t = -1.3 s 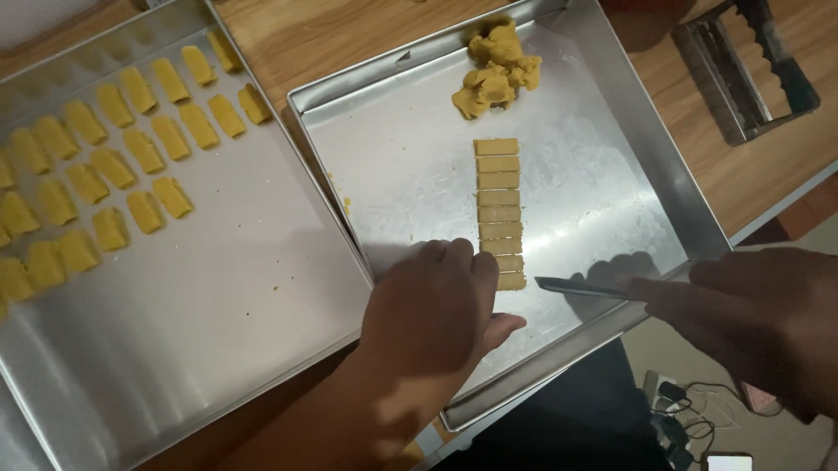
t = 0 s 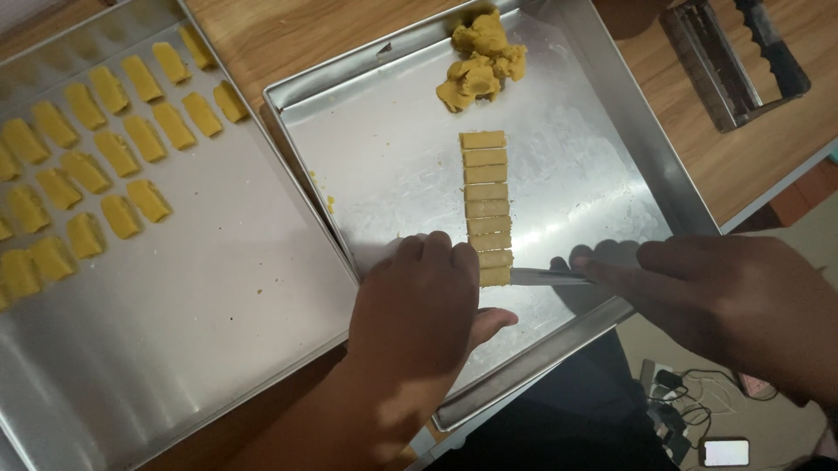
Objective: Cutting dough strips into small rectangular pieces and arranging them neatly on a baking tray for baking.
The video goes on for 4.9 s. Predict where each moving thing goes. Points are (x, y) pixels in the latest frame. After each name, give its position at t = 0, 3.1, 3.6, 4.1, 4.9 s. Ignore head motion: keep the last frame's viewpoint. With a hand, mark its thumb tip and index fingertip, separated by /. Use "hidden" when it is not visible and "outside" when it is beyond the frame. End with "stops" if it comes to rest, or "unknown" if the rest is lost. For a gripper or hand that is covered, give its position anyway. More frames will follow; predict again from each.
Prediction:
small metal knife: (557, 277) hidden hidden (625, 254) (566, 262)
rectangular yellow dough piece: (492, 276) (492, 276) (153, 199) (167, 191) (167, 191)
left hand: (513, 325)/(453, 282) (89, 189)/(79, 155) (138, 222)/(133, 192) (503, 300)/(475, 241) (503, 329)/(484, 259)

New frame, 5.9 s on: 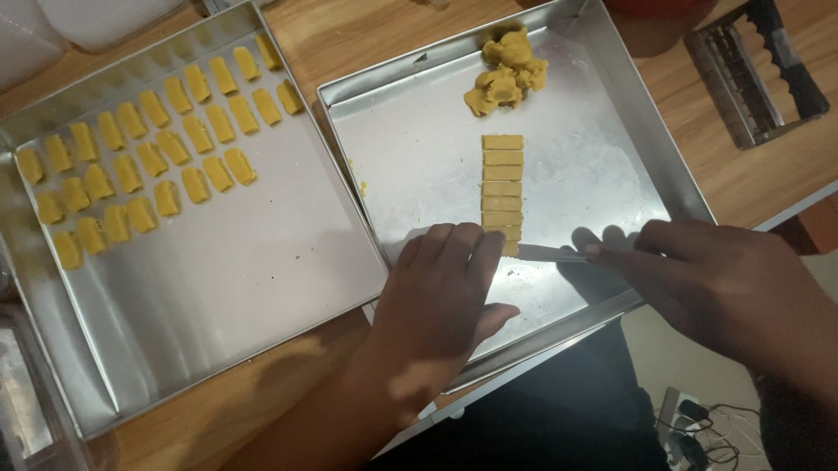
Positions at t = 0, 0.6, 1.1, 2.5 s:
small metal knife: (558, 255) (555, 259) (551, 272) hidden
rectangular yellow dough piece: (507, 249) (505, 251) hidden (264, 126)
left hand: (509, 317)/(495, 248) (513, 315)/(493, 238) (466, 271)/(500, 252) (231, 138)/(236, 115)
right hand: (626, 270)/(596, 251) (622, 270)/(591, 251) (610, 278)/(593, 268) unknown

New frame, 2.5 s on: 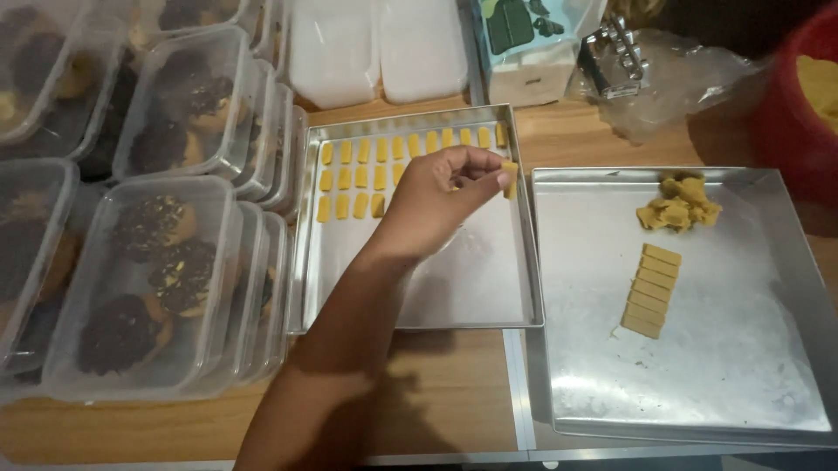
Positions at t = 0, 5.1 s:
rectangular yellow dough piece: (509, 179) (478, 196)
left hand: (508, 179)/(507, 168) (612, 287)/(596, 247)

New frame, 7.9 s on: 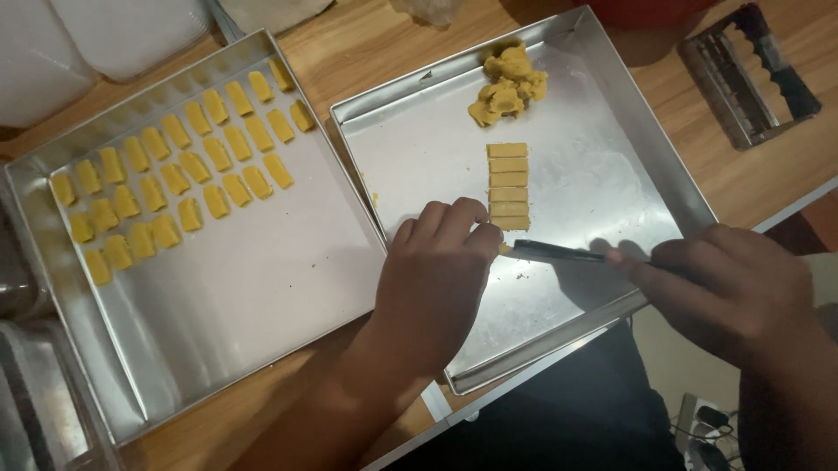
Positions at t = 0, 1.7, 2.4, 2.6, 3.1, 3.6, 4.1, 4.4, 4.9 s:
small metal knife: (564, 254) hidden hidden (625, 219) (613, 244) (599, 235) (586, 233) (574, 235) (561, 241)
rectangular yellow dough piece: (504, 249) (302, 160) stops
square metal baking tray: (524, 196) (524, 196) (538, 206) (533, 202) (540, 213) (532, 208) stops
left hand: (459, 254)/(489, 245) (271, 163)/(280, 138) (545, 325)/(507, 312) (533, 378)/(536, 374) (562, 328)/(531, 334) (522, 272)/(487, 253) (523, 272)/(489, 254) (523, 273)/(490, 255) (492, 255)/(495, 210)

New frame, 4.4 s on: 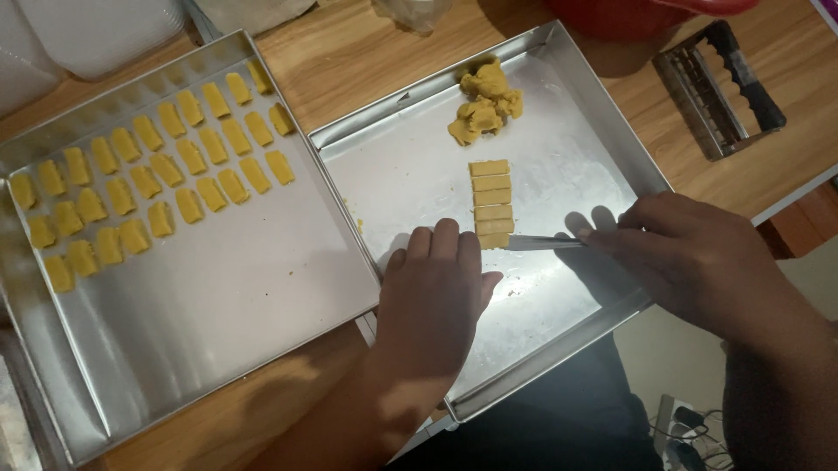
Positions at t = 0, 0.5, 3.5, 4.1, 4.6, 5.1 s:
small metal knife: (549, 242) (535, 248) hidden hidden hidden (583, 232)
rectangular yellow dough piece: (492, 241) (483, 242) (298, 164) (301, 156) stops
left hand: (499, 279)/(466, 261) (468, 262)/(470, 217) (296, 190)/(277, 166) (295, 177)/(278, 166) (449, 210)/(434, 196) (506, 251)/(473, 221)
right hand: (605, 258)/(587, 235) (588, 254)/(576, 241) unknown

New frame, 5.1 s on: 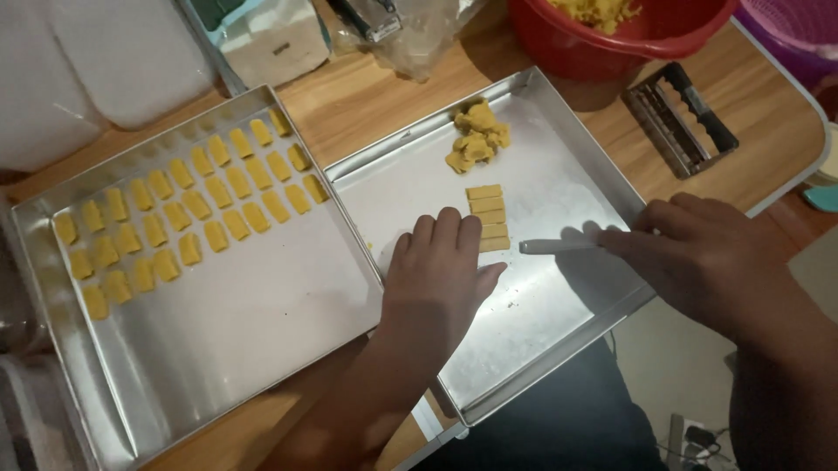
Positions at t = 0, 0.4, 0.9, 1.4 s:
small metal knife: (566, 245) (555, 243) (547, 240) (544, 243)
left hand: (499, 265)/(468, 239) (497, 272)/(459, 263) (498, 269)/(460, 270) (497, 271)/(461, 270)
right hand: (620, 252)/(596, 232) (603, 246)/(588, 232) (592, 240)/(583, 231) (594, 249)/(574, 236)

